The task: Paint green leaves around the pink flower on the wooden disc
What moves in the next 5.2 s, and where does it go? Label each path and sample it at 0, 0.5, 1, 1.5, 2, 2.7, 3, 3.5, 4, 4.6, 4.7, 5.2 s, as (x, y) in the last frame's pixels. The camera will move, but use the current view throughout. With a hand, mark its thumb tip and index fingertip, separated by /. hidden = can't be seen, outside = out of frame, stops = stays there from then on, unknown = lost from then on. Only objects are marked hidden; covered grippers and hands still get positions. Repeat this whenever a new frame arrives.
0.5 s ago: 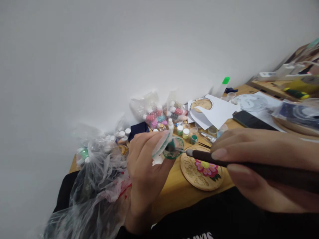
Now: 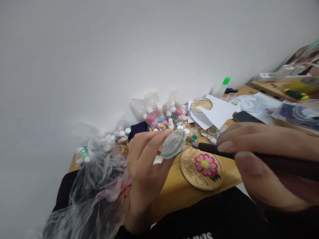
small clear lidded cup of green paint: (173, 145) (173, 141) (182, 140) (184, 139) (184, 138) (196, 148) (190, 153) (188, 160) (185, 158) stops
palette knife with dark wooden handle: (230, 141) (224, 129) (231, 131) (241, 131) (225, 126) (236, 139) (222, 145) (214, 149) (218, 153) (217, 162) stops
left hand: (174, 143)/(173, 133) (171, 142)/(170, 133) (178, 140)/(177, 135) (177, 140)/(179, 132) (181, 139)/(179, 133) (195, 148)/(192, 142) (190, 155)/(188, 149) (186, 162)/(185, 155) (183, 162)/(182, 154) stops

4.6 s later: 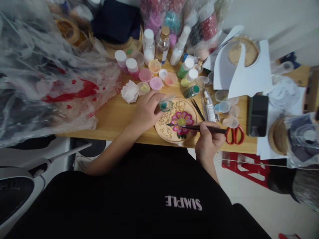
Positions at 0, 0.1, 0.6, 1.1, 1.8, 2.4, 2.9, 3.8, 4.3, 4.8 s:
right hand: (201, 124)/(200, 126) (201, 124)/(200, 127) (199, 124)/(197, 126) (193, 128)/(190, 129) stops

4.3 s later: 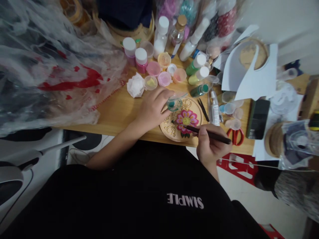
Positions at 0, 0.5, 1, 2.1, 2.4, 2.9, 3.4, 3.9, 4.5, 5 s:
palette knife with dark wooden handle: (202, 131) (202, 131) (202, 131) (209, 118) (205, 111) (206, 112) (208, 113) (208, 127) (205, 126) (205, 127)
right hand: (200, 129)/(198, 130) (200, 129)/(198, 130) (201, 128)/(199, 131) (205, 116)/(203, 115) (210, 107)/(205, 110) (214, 108)/(211, 111) (215, 109)/(212, 113) (216, 125)/(214, 127) (213, 124)/(211, 126) (212, 125)/(210, 127)

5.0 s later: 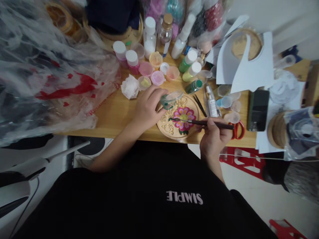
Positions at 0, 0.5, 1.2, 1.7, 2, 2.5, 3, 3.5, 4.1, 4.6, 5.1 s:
right hand: (209, 120)/(207, 122) (207, 117)/(205, 120) (206, 119)/(204, 122) (208, 119)/(205, 122) (206, 120)/(204, 123) (205, 120)/(203, 124) stops

